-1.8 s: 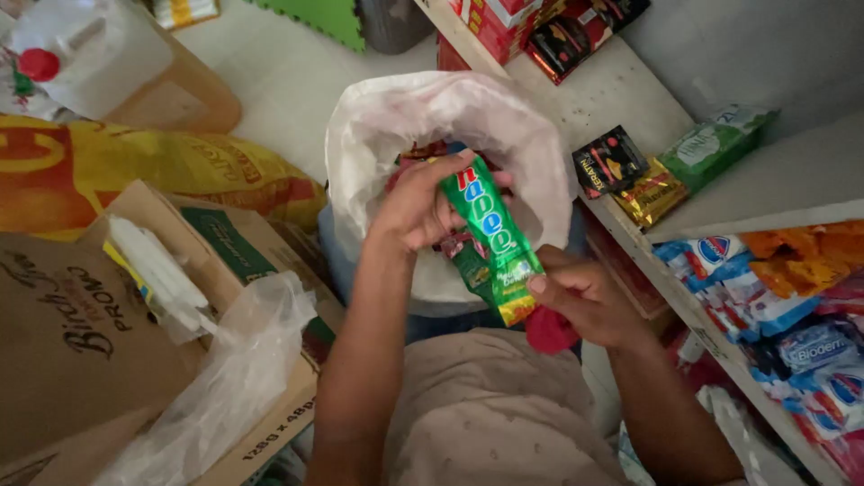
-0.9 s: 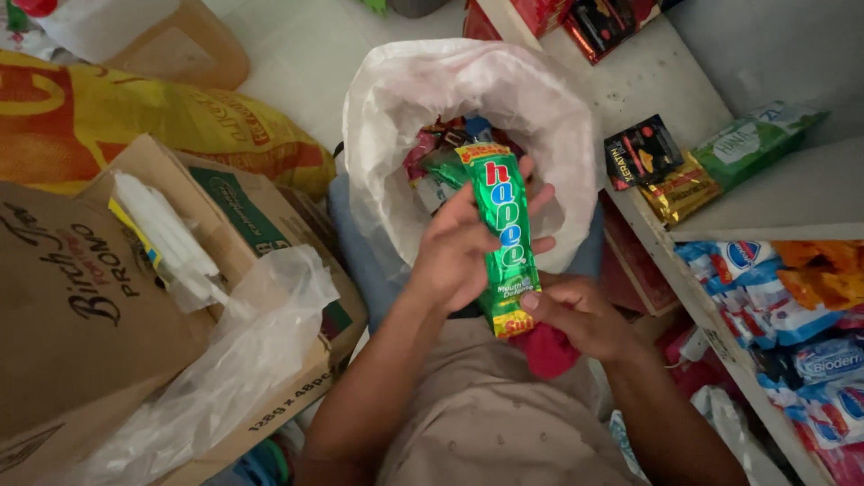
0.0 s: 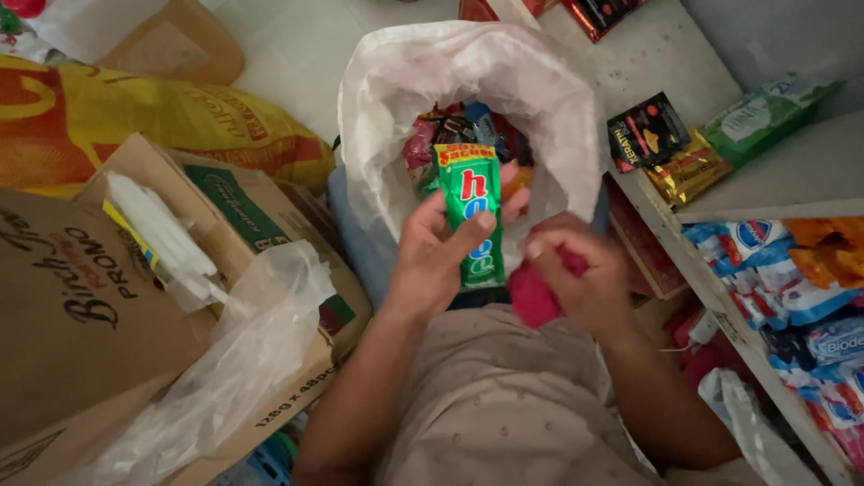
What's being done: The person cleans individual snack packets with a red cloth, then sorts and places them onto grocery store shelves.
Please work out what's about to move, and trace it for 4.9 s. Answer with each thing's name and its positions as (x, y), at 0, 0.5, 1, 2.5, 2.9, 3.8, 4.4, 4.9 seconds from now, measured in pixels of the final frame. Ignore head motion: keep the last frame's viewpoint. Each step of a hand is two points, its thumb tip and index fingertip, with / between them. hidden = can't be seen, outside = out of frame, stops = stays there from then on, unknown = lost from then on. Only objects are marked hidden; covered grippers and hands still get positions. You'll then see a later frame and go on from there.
green Hapee sachet strip: (474, 216) (495, 229) (512, 239) (495, 209) (454, 154) (501, 198) (594, 145) (556, 167)
red cloth: (540, 288) (551, 267) (560, 262) (504, 181) (513, 237) (527, 211) (632, 60) (587, 117)
left hand: (491, 225)/(500, 165) (517, 245)/(519, 227) (490, 233)/(506, 242) (450, 243)/(496, 165) (390, 192)/(433, 107) (435, 241)/(498, 160) (558, 145)/(619, 88) (628, 115)/(680, 32)
right hand: (533, 249)/(533, 253) (529, 212)/(520, 216) (543, 202)/(546, 211) (499, 189)/(500, 162) (499, 265)/(488, 242) (516, 191)/(519, 166) (619, 121)/(629, 46) outside

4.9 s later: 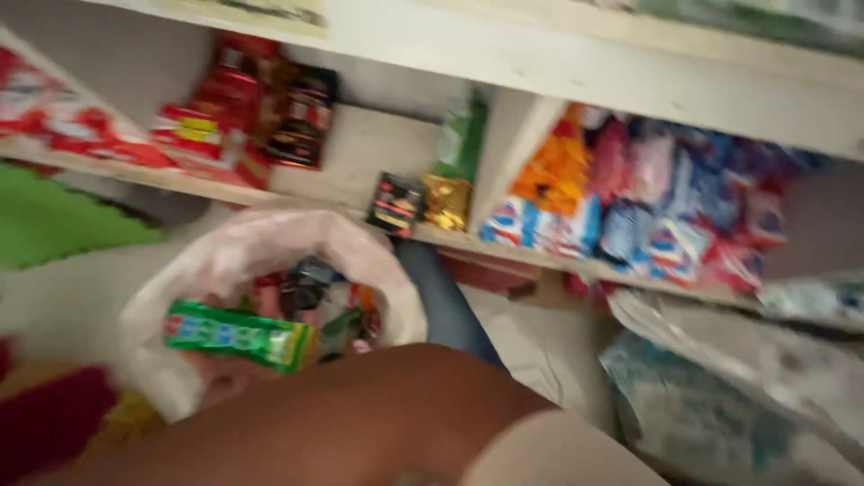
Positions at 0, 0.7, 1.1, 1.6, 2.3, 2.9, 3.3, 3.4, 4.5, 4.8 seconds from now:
green Hapee sachet strip: (236, 336) (211, 337) (320, 358) (291, 362) (275, 357) (242, 420) (268, 407) (248, 399) (273, 397) (258, 383)
red cloth: (51, 418) (380, 349) (382, 410) (393, 410) (400, 419) (326, 317) (218, 377) (255, 408) (251, 373) (260, 382)
left hand: (250, 268)/(255, 183) (138, 419)/(115, 320) (287, 331)/(277, 314) (253, 360)/(241, 314) (210, 375)/(192, 322) (140, 478)/(182, 359) (152, 447)/(202, 334) (134, 453)/(181, 340) (152, 418)/(208, 317) (146, 416)/(197, 315)
right hand: (205, 185)/(139, 142) (338, 366)/(337, 344) (342, 396)/(343, 399) (354, 411)/(328, 385) (373, 413)/(356, 406) (307, 263)/(307, 254) (221, 383)/(183, 366) (262, 408)/(227, 398) (250, 374)/(221, 369) (265, 378)/(233, 376)

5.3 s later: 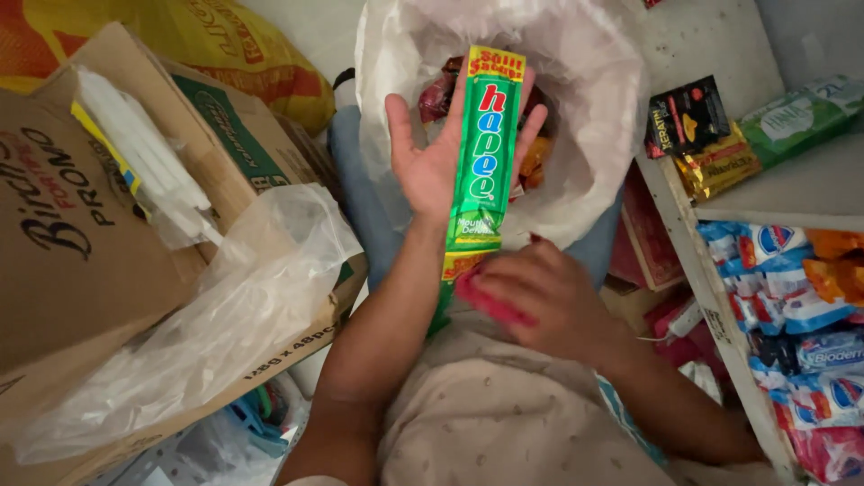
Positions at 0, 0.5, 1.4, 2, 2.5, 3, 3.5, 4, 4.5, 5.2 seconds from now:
green Hapee sachet strip: (483, 162) (486, 164) (509, 250) (470, 226) (478, 210) (483, 217) (488, 203) (494, 189) (496, 185) (493, 222)
red cloth: (494, 297) (501, 295) (566, 269) (571, 222) (527, 235) (506, 231) (526, 194) (495, 224) (494, 230) (579, 172)
left hand: (385, 96)/(482, 52) (392, 101)/(475, 54) (515, 237)/(532, 159) (448, 207)/(505, 145) (410, 156)/(509, 134) (425, 157)/(507, 154) (419, 159)/(518, 151) (400, 163)/(515, 150) (396, 160)/(516, 148) (402, 171)/(530, 171)
right hand: (494, 302)/(473, 279) (488, 280)/(481, 257) (589, 209)/(564, 184) (570, 195)/(572, 176) (470, 288)/(455, 256) (497, 232)/(493, 206) (516, 198)/(522, 171) (487, 242)/(469, 218) (492, 250)/(479, 217) (578, 179)/(576, 154)

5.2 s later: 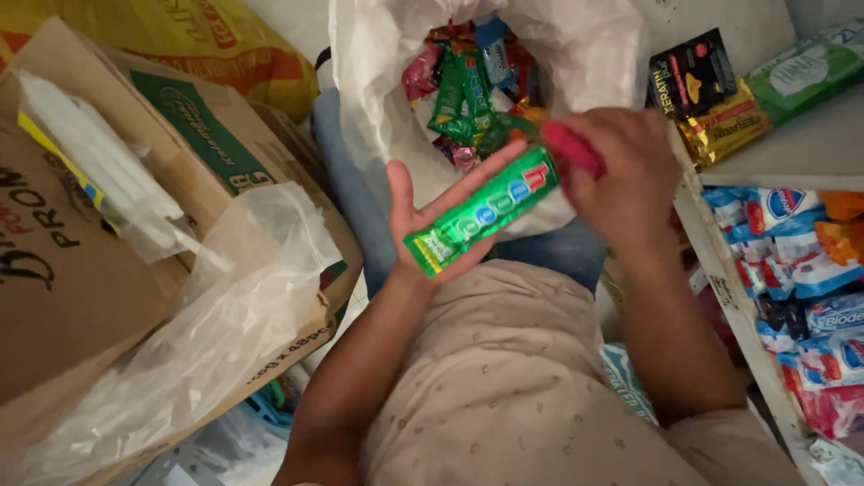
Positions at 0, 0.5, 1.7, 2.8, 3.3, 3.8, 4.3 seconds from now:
green Hapee sachet strip: (483, 209) (514, 147) (491, 78) (509, 108) (533, 167) (530, 254) (508, 105)
red cloth: (572, 149) (579, 216) (682, 220) (534, 224) (586, 167) (565, 160) (554, 216)
left hand: (382, 160)/(520, 151) (458, 122)/(574, 44) (400, 69)/outside (484, 144)/(508, 72) (481, 167)/(554, 121) (470, 174)/(561, 138) (527, 154)/(515, 58)
right hand: (572, 157)/(568, 130) (530, 196)/(542, 122) (662, 182)/(654, 152) (506, 247)/(526, 202) (552, 188)/(577, 127) (539, 182)/(552, 120) (522, 243)/(520, 211)

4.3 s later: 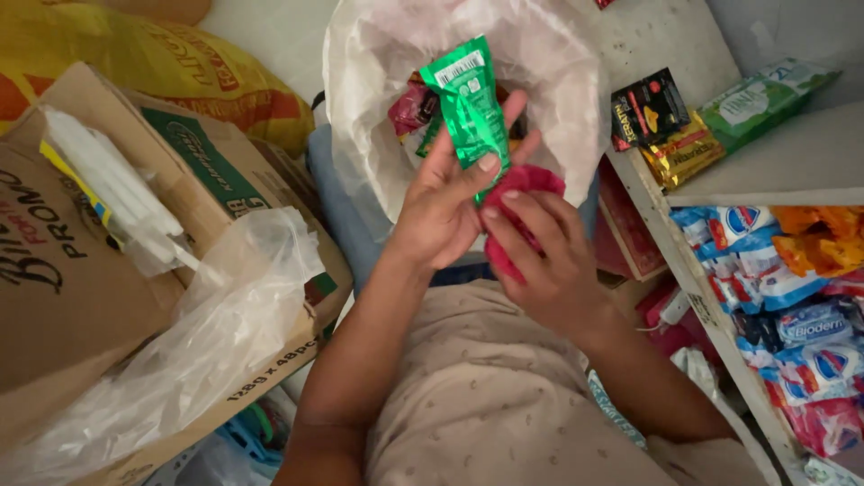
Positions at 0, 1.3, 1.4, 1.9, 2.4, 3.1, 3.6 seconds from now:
green Hapee sachet strip: (473, 119) (533, 209) (517, 207) (515, 204) (501, 149) (497, 123) (508, 132)
red cloth: (520, 216) (584, 256) (568, 262) (643, 156) (506, 201) (504, 207) (534, 177)
left hand: (490, 160)/(477, 80) (489, 244)/(557, 144) (452, 238)/(543, 147) (436, 188)/(525, 136) (404, 145)/(494, 96) (384, 114)/(472, 61) (467, 140)/(497, 55)
right hand: (495, 243)/(488, 211) (608, 184)/(597, 178) (577, 196)/(571, 201) (665, 148)/(705, 88) (490, 247)/(496, 186) (487, 253)/(480, 204) (526, 208)/(514, 166)

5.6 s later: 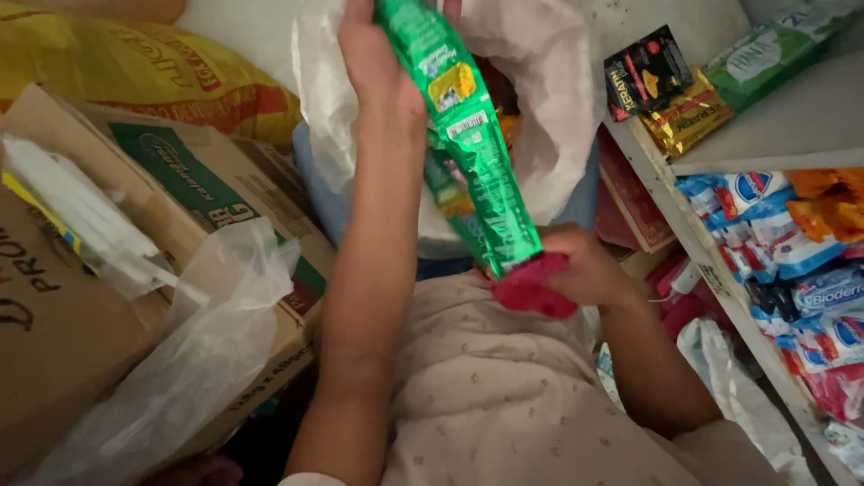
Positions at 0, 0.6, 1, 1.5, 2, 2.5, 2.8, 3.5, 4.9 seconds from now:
green Hapee sachet strip: (466, 142) (526, 193) (474, 147) (492, 163) (508, 184) (503, 149) (503, 159) (501, 133) (501, 210)
red cloth: (533, 286) (538, 275) (564, 259) (531, 152) (552, 151) (524, 236) (519, 167) (529, 257) (535, 174)
right hand: (522, 274)/(499, 256) (535, 263)/(526, 242) (550, 235)/(558, 201) (504, 150)/(513, 130) (528, 145)/(538, 122) (510, 222)/(499, 197) (504, 155)/(506, 132) (503, 232)/(500, 211) (532, 172)/(549, 127)

